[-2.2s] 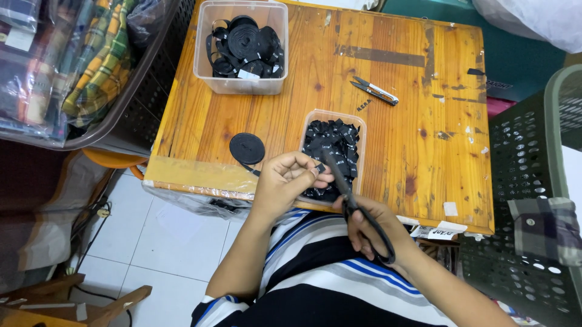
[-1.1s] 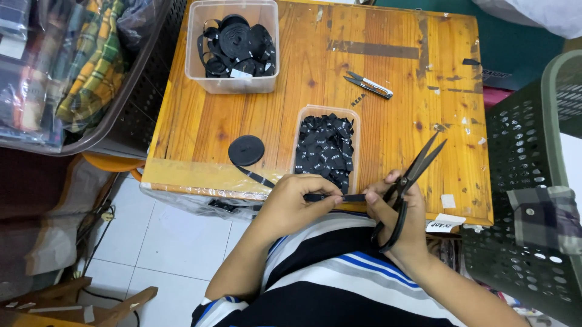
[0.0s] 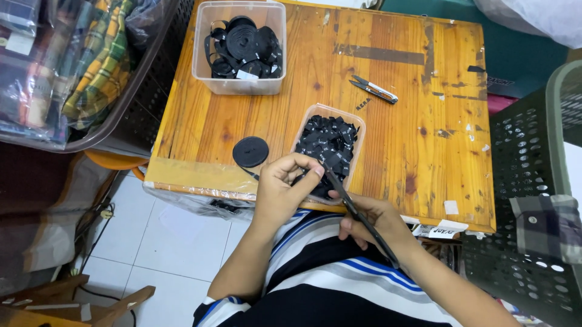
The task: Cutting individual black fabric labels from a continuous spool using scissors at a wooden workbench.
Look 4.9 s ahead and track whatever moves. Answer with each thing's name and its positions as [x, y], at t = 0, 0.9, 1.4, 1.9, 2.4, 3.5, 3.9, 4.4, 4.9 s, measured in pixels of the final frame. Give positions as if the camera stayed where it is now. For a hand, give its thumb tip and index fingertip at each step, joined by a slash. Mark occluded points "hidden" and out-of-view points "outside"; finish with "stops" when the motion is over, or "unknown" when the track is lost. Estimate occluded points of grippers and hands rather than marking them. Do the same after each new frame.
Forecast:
large black scissors: [353, 207] [353, 199] [352, 198] [351, 200] [370, 193] [388, 199] [405, 191] [370, 214] [360, 209]
left hand: [323, 169]/[323, 167] [322, 172]/[325, 169] [324, 172]/[325, 169] [324, 171]/[326, 168] [301, 158]/[301, 158] [348, 209]/[351, 205] [344, 200]/[348, 195] [312, 159]/[313, 160] [315, 159]/[319, 158]
right hand: [339, 223]/[332, 194] [349, 207]/[332, 195] [347, 210]/[333, 195] [343, 215]/[331, 200] [351, 209]/[349, 186] [356, 213]/[371, 185] [375, 206]/[386, 178] [360, 241]/[338, 191] [356, 223]/[333, 194]

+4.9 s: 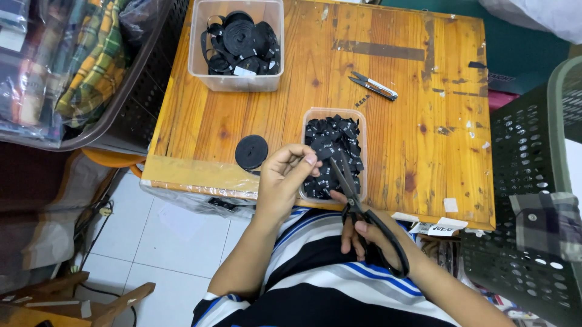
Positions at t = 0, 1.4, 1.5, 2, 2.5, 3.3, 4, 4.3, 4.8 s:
large black scissors: [358, 207] [351, 201] [351, 200] [352, 201] [389, 187] [413, 187] [357, 204] stops
left hand: [313, 157]/[317, 155] [327, 164]/[328, 163] [327, 164]/[328, 163] [328, 164]/[329, 165] [334, 169]/[337, 173] [343, 182]/[345, 180] [320, 162]/[323, 163] [330, 169]/[331, 174] [328, 167]/[329, 174]
right hand: [354, 222]/[331, 192] [350, 205]/[339, 224] [351, 205]/[339, 224] [350, 204]/[341, 225] [367, 203]/[367, 182] [407, 213]/[403, 158] [353, 214]/[329, 210] [349, 212]/[331, 213] [344, 214]/[334, 216]

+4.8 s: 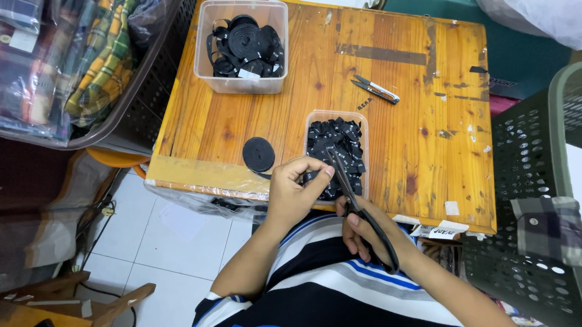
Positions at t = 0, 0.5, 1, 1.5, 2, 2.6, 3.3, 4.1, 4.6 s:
large black scissors: [355, 205] [354, 205] [354, 205] [398, 193] [408, 194] [401, 204] [359, 208] stops
left hand: [330, 168]/[331, 175] [330, 169]/[331, 176] [332, 169]/[333, 171] [344, 200]/[348, 197] [355, 207]/[357, 209] [325, 170]/[329, 167] [337, 170]/[335, 166] [340, 173]/[341, 166] [341, 171]/[340, 166]
right hand: [346, 215]/[336, 217] [342, 212]/[339, 220] [344, 207]/[332, 222] [355, 212]/[373, 186] [361, 207]/[386, 185] [388, 238]/[369, 190] [368, 216]/[333, 199] [364, 210]/[334, 206] [362, 208]/[336, 213]

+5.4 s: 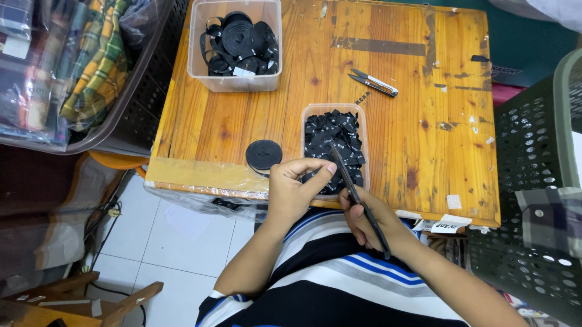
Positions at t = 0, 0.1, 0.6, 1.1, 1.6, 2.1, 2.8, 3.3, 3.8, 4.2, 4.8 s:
large black scissors: [356, 199] [359, 198] [384, 196] [395, 191] [360, 200] [361, 204] [360, 202] [359, 202] [360, 201] [358, 200] [369, 194]
left hand: [335, 165]/[336, 160] [333, 165]/[334, 160] [353, 200]/[355, 200] [346, 187]/[347, 184] [308, 147]/[312, 145] [336, 164]/[337, 164] stops
right hand: [356, 203]/[335, 210] [361, 199]/[336, 204] [362, 198]/[358, 195] [375, 192]/[368, 191] [352, 234]/[339, 206] [373, 232]/[336, 208] [371, 231]/[336, 208] [368, 227]/[336, 211] [361, 202]/[342, 216] [357, 202]/[335, 216] [368, 200]/[345, 204]

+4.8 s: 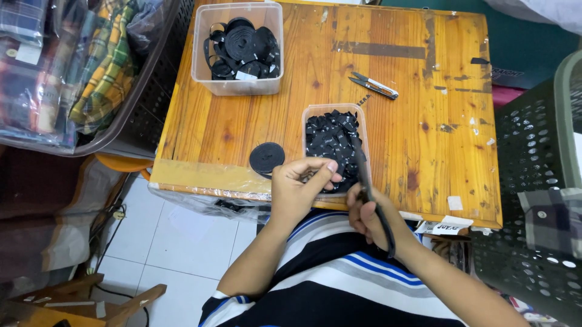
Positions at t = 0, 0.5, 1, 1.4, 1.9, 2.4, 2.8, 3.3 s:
large black scissors: [369, 194] [384, 194] [398, 189] [369, 200] [363, 204] [359, 204] [359, 202] [357, 199]
left hand: [335, 166]/[339, 164] [356, 192]/[359, 194] [349, 188]/[352, 186] [325, 152]/[327, 150] [323, 154]/[327, 152] [330, 161]/[333, 167] [336, 165]/[338, 175] [334, 163]/[336, 176]
right hand: [368, 201]/[345, 205] [361, 195]/[359, 192] [370, 198]/[372, 187] [342, 213]/[341, 191] [362, 212]/[335, 196] [362, 213]/[331, 199] [361, 209]/[332, 204] [359, 200]/[334, 205]

